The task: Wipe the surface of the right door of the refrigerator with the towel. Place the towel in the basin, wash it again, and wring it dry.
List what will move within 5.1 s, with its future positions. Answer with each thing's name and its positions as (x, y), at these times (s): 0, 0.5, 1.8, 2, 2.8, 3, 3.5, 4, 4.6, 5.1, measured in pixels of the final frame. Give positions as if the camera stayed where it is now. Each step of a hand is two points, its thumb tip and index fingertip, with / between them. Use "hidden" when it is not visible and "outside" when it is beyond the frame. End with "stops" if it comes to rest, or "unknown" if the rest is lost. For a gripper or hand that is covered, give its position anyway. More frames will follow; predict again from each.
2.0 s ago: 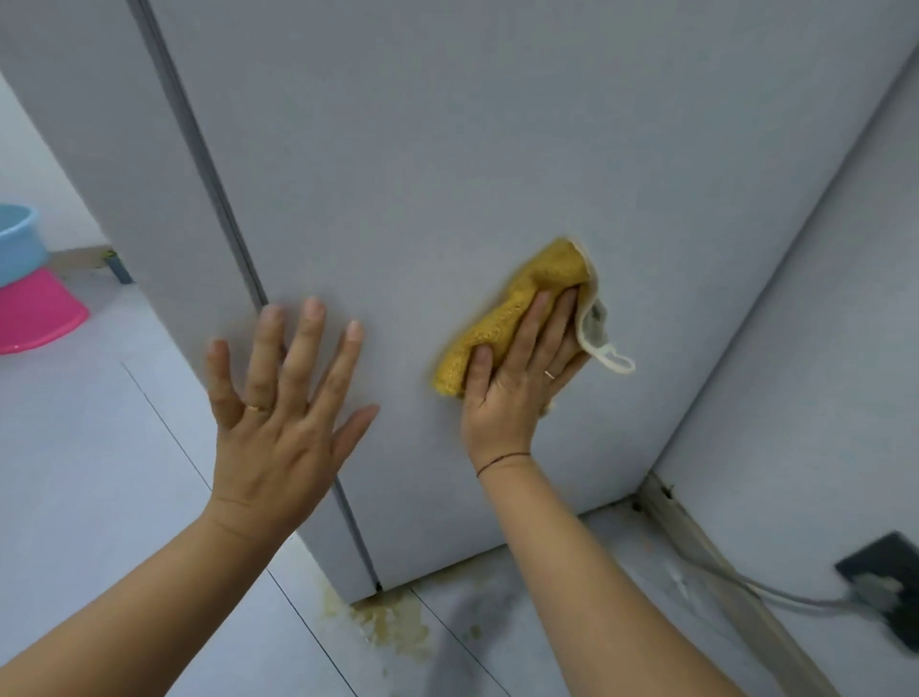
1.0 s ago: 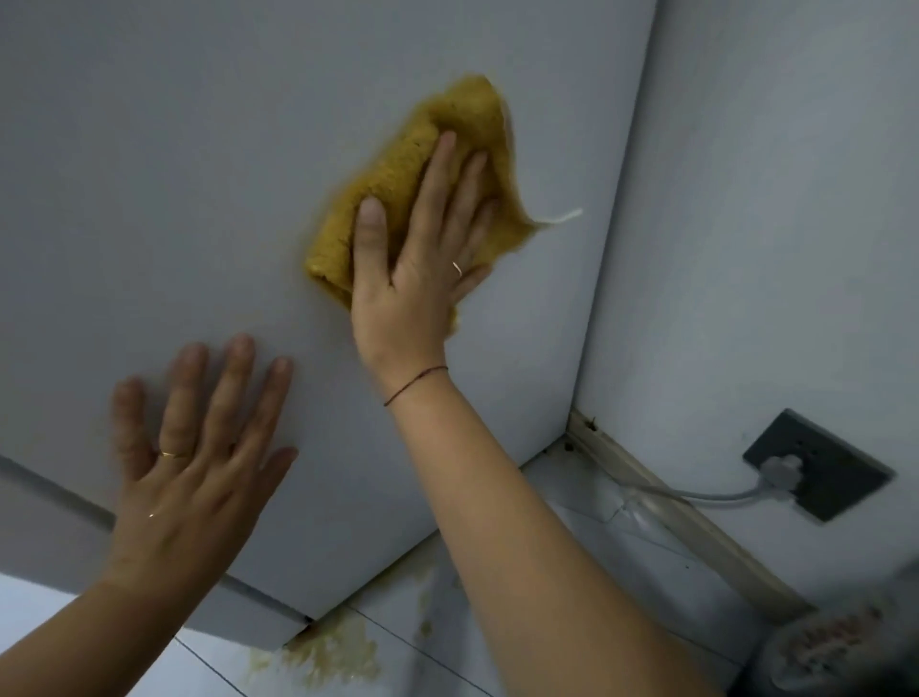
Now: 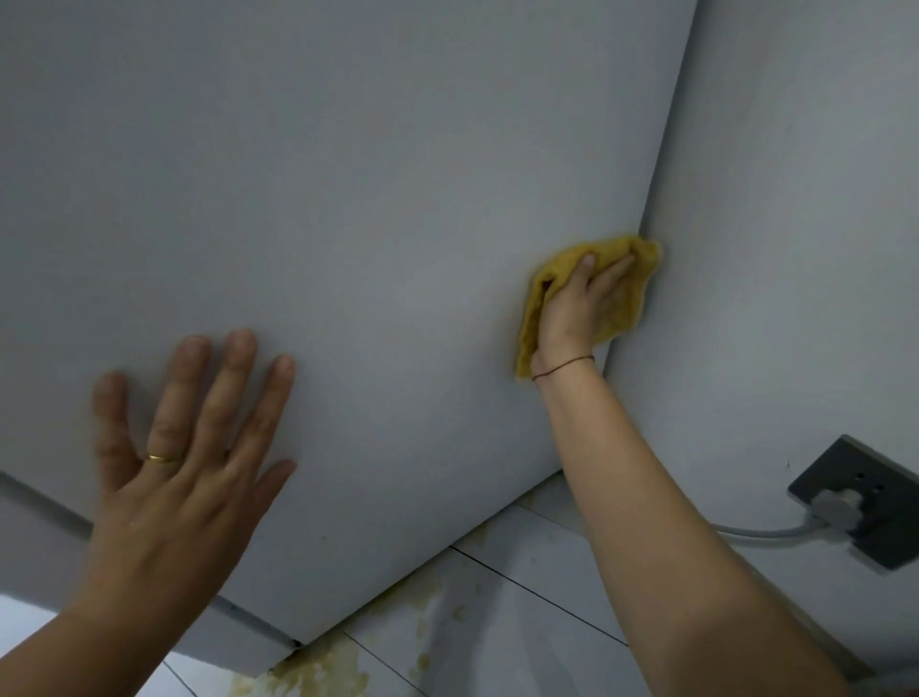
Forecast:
yellow and gray towel: (586, 292) (554, 406) (276, 606) (318, 604) (407, 546) (302, 613) (183, 567) outside hidden hidden
left hand: (284, 436)/(262, 353) (229, 519)/(200, 452) (152, 661)/(128, 599) (158, 673)/(136, 606) (154, 678)/(141, 601) (134, 690)/(137, 603) (78, 639)/outside unknown
right hand: (595, 254)/(638, 255) (556, 387)/(589, 384) (272, 652)/(218, 620) (343, 629)/(290, 626) (426, 556)/(392, 555) (307, 623)/(277, 628) (180, 604)/(116, 621) unknown

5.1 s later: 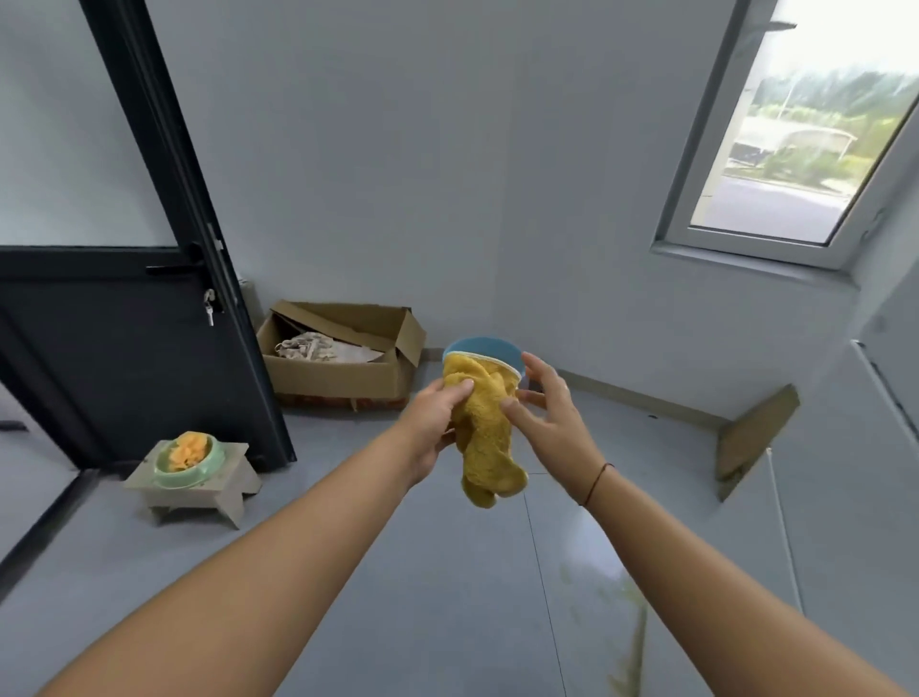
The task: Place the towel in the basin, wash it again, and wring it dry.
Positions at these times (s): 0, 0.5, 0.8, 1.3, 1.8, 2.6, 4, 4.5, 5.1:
yellow and gray towel: (484, 427) (508, 307) (502, 263) (481, 233) (490, 264) (487, 350) (480, 362) (481, 371) (484, 373)
left hand: (473, 379)/(478, 378) (498, 274)/(502, 278) (498, 238)/(494, 245) (482, 221)/(474, 229) (488, 257)/(482, 268) (476, 350)/(465, 345) (482, 360)/(487, 361) (475, 358)/(474, 369) (480, 362)/(482, 369)
right hand: (498, 401)/(518, 352) (514, 275)/(507, 285) (509, 234)/(510, 239) (499, 212)/(494, 222) (505, 251)/(502, 261) (504, 344)/(503, 346) (484, 347)/(484, 360) (487, 370)/(489, 371) (490, 360)/(493, 369)

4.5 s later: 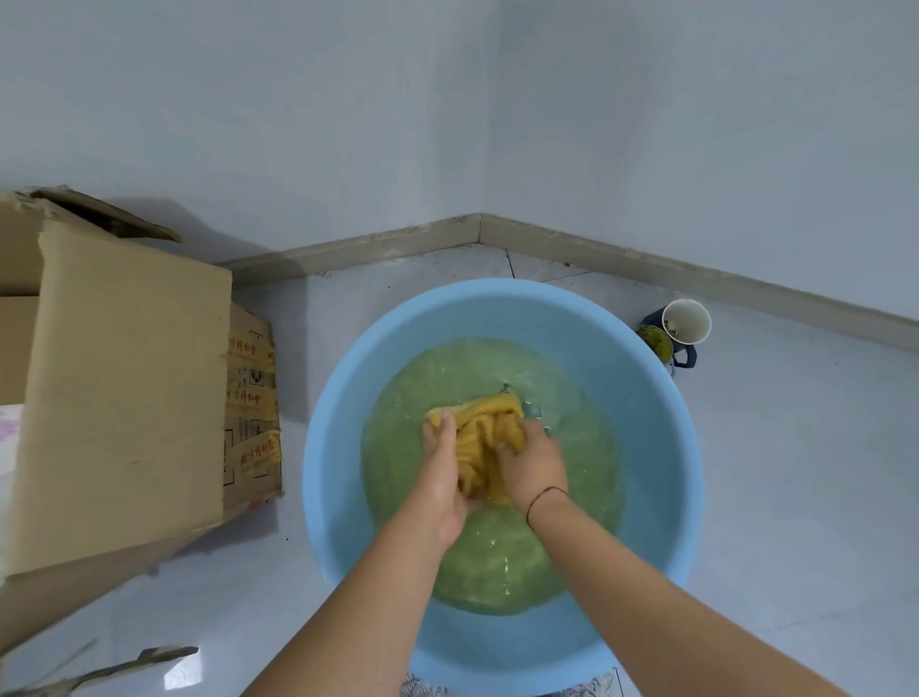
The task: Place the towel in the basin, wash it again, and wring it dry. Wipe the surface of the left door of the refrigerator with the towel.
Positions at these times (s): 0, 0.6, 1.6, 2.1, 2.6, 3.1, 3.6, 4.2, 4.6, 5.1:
yellow and gray towel: (481, 446) (495, 468) (496, 454) (505, 462) (506, 457) (499, 458) (474, 446) hidden hidden hidden
left hand: (451, 404)/(451, 412) (474, 421)/(486, 433) (480, 383)/(519, 412) (553, 505)/(547, 490) (494, 473)/(495, 471) (504, 487)/(486, 470) (411, 363)/(446, 374) unknown
right hand: (505, 442)/(508, 424) (513, 396)/(522, 410) (516, 404)/(530, 381) (472, 397)/(462, 398) (506, 401)/(499, 414) (499, 411)/(499, 420) (525, 426)/(536, 405) unknown

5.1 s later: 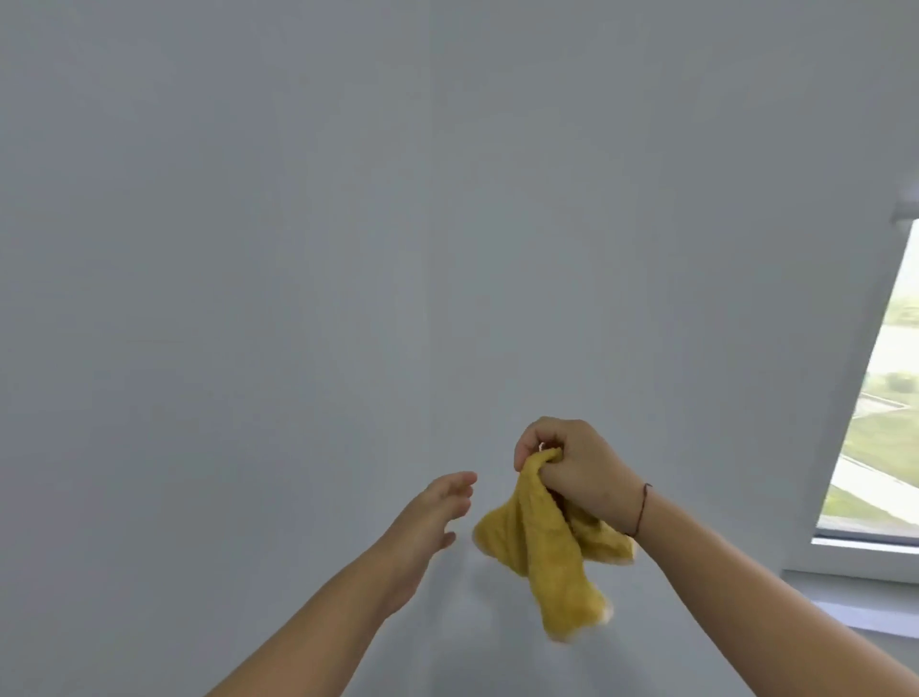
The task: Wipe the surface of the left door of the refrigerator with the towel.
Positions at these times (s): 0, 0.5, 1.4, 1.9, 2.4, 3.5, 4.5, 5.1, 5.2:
yellow and gray towel: (550, 539) (531, 560) (512, 548) (484, 551) (520, 560) hidden hidden hidden hidden
left hand: (476, 489)/(484, 474) (505, 500)/(481, 530) (453, 496)/(437, 492) (411, 492)/(413, 470) (521, 487)/(521, 504) unknown
right hand: (541, 470)/(519, 472) (555, 527)/(555, 509) (598, 541)/(601, 537) (592, 527)/(601, 517) (516, 479)/(511, 504) unknown

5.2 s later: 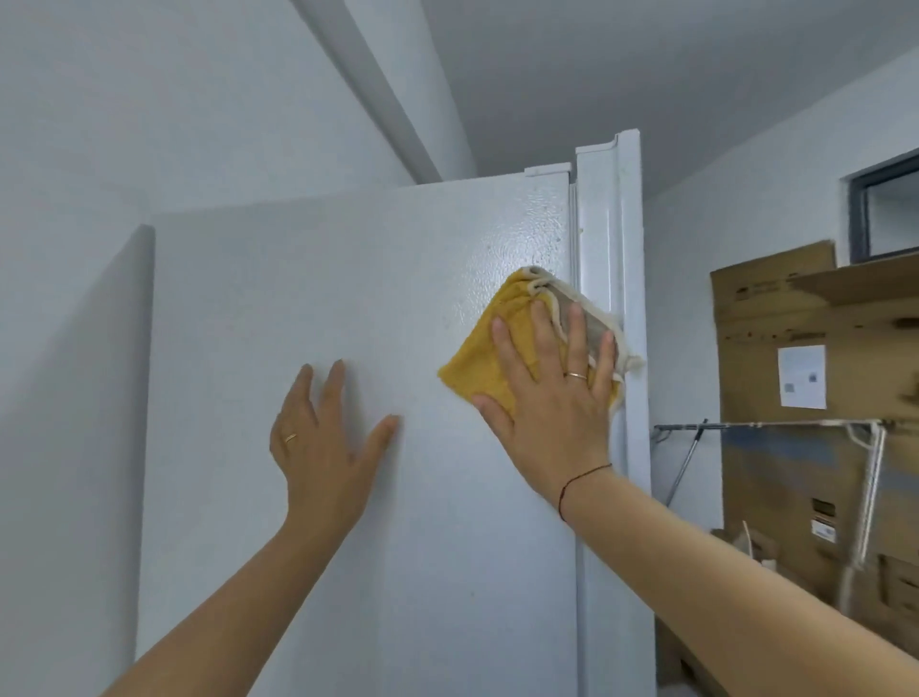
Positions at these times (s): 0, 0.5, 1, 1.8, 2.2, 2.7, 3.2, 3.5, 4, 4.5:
yellow and gray towel: (534, 349) (513, 195) (310, 230) (192, 345) (330, 354) (530, 263) (594, 242) (602, 370) (601, 561) (604, 686)
left hand: (394, 407)/(333, 362) (296, 439)/(235, 403) (233, 487)/(188, 433) (221, 505)/(153, 460) (279, 469)/(218, 416) (371, 470)/(322, 411) (418, 441)/(378, 380) (423, 447)/(386, 386) (435, 474)/(395, 409) (462, 617)/(429, 536)
right hand: (480, 386)/(507, 319) (452, 226)/(489, 158) (262, 262)/(274, 195) (150, 390)/(141, 340) (302, 395)/(298, 350) (484, 302)/(511, 238) (567, 272)/(595, 200) (575, 407)/(603, 344) (578, 596)/(605, 536) outside/(601, 660)

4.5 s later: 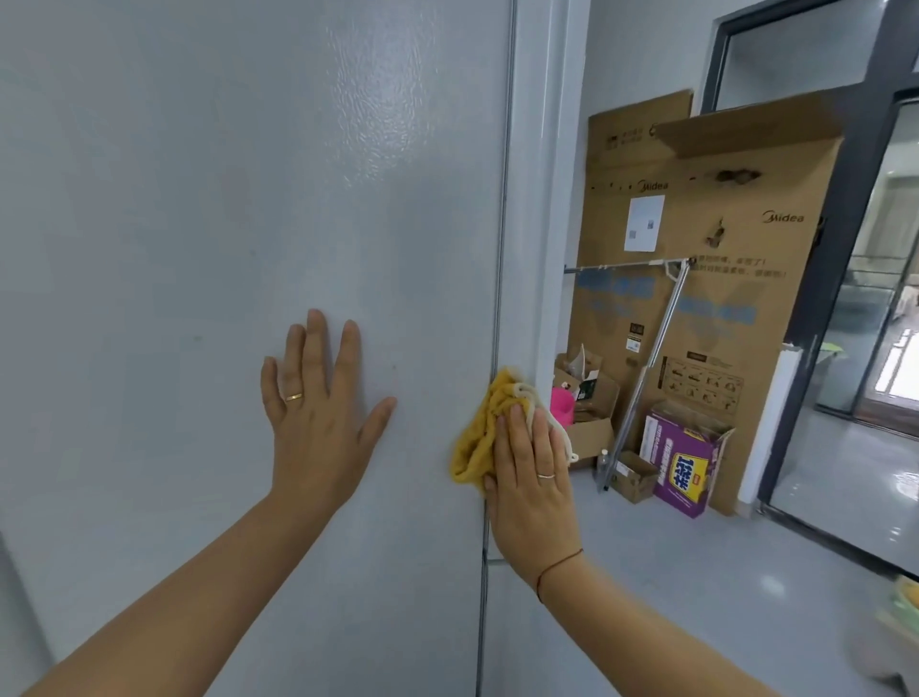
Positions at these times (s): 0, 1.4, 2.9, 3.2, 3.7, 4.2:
yellow and gray towel: (507, 428) (348, 327) (188, 513) (174, 511) (9, 350) (70, 520)
left hand: (387, 391)/(344, 325) (243, 449)/(184, 395) (49, 532)/outside (30, 560)/outside outside (11, 603)/outside
right hand: (490, 462)/(505, 411) (309, 373)/(300, 309) (188, 544)/(143, 515) (200, 534)/(130, 509) outside (66, 572)/(4, 517)

